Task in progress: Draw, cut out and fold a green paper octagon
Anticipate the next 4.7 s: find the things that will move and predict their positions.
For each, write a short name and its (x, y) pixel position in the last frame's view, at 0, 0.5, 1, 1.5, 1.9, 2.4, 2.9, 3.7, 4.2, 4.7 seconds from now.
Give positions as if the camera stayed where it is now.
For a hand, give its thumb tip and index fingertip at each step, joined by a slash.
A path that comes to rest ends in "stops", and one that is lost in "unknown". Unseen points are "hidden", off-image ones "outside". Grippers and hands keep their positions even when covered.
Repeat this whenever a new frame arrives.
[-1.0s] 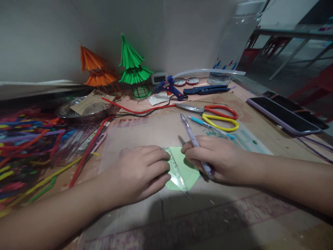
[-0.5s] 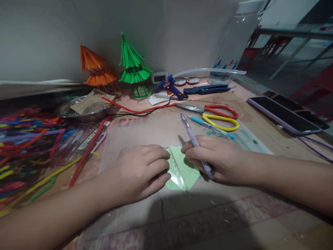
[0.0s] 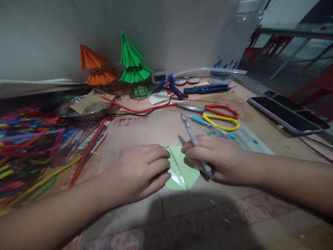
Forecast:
purple pen: (197, 145) (197, 145) (196, 147) (197, 125) (195, 131) (191, 129) stops
blue pen: (211, 127) (211, 127) (211, 127) (217, 143) (223, 159) (233, 186) (228, 176) stops
right hand: (196, 161)/(190, 164) (196, 162)/(190, 164) (196, 164)/(188, 164) (198, 132)/(188, 133) (199, 126)/(188, 121) (191, 192)/(192, 178) (188, 169)/(186, 168) stops

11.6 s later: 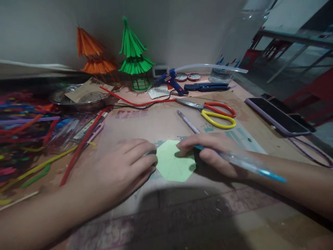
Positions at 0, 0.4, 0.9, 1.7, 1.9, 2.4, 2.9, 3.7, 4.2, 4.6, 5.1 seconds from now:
clear triangle ruler: (153, 163) (146, 171) (145, 166) (170, 165) stops
blue pen: (229, 158) (225, 163) (230, 155) (226, 154) (231, 140) (227, 142) (225, 143) stops
left hand: (154, 166)/(154, 162) (147, 187)/(155, 151) (136, 154)/(133, 159) (167, 170)/(166, 166) (165, 166)/(165, 166) (166, 166)/(167, 166) (165, 163)/(165, 166) stops
right hand: (194, 155)/(178, 149) (190, 160)/(176, 150) (193, 149)/(178, 143) (192, 150)/(178, 141) (200, 131)/(185, 134) (195, 128)/(183, 129) (193, 132)/(182, 130) (189, 133)/(181, 131) (189, 133)/(181, 133) (188, 134)/(180, 133) (187, 136)/(180, 133)

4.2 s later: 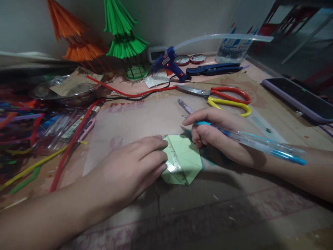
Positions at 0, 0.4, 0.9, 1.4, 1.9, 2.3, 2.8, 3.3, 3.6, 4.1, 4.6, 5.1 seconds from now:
clear triangle ruler: (171, 162) (171, 163) (171, 162) (171, 163) (172, 164) (172, 164) (173, 164) (172, 164) (172, 164) (172, 164) (153, 153) (153, 150)
blue pen: (243, 140) (242, 139) (241, 140) (241, 141) (232, 126) (214, 109) (210, 112) (209, 113) stops
left hand: (164, 164)/(166, 162) (164, 164)/(166, 163) (164, 164)/(165, 163) (164, 165)/(166, 164) (164, 163)/(165, 167) (163, 163)/(162, 171) (162, 165)/(162, 173) (162, 165)/(161, 174) (162, 167)/(160, 173) (160, 165)/(160, 171) (163, 162)/(157, 165) (163, 164)/(162, 163)
right hand: (193, 127)/(183, 126) (192, 128)/(182, 126) (192, 130)/(182, 127) (191, 131)/(182, 128) (178, 135)/(180, 130) (169, 125)/(182, 127) (168, 127)/(179, 129) stops

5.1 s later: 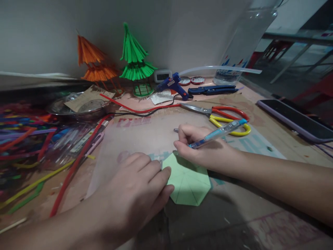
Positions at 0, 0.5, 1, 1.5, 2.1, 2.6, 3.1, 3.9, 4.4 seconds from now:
green paper octagon: (187, 179) (187, 179) (187, 179) (187, 179) (185, 179) (191, 187) (191, 187) (204, 207) (191, 197)
clear triangle ruler: (161, 167) (158, 175) (156, 183) (153, 192) (158, 190) (170, 181) (173, 200) (169, 226) (169, 226)
blue pen: (214, 135) (221, 133) (221, 142) (220, 156) (203, 179) (224, 167) (221, 154) (230, 150) (225, 165)
left hand: (172, 183)/(169, 181) (192, 220)/(187, 192) (175, 205)/(182, 182) (151, 187)/(166, 160) (149, 207)/(151, 167) (160, 163)/(162, 159) (170, 175)/(175, 173) (181, 189)/(172, 194) (174, 176)/(163, 176)
right hand: (175, 146)/(185, 148) (177, 130)/(182, 135) (180, 130)/(170, 133) (185, 164)/(179, 147) (181, 190)/(172, 156) (179, 150)/(181, 147) (184, 139)/(183, 140) (190, 132)/(185, 135) (184, 167)/(186, 160)

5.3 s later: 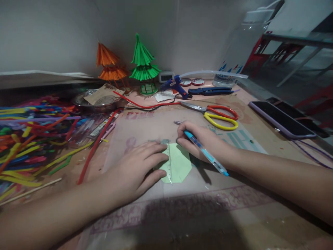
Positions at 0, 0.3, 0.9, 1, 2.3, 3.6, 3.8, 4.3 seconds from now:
clear triangle ruler: (165, 162) (169, 168) (167, 169) (167, 169) (170, 168) stops
blue pen: (204, 152) (212, 150) (207, 149) (207, 148) (206, 152) stops
left hand: (166, 171)/(169, 162) (166, 173)/(172, 165) (164, 172)/(169, 168) stops

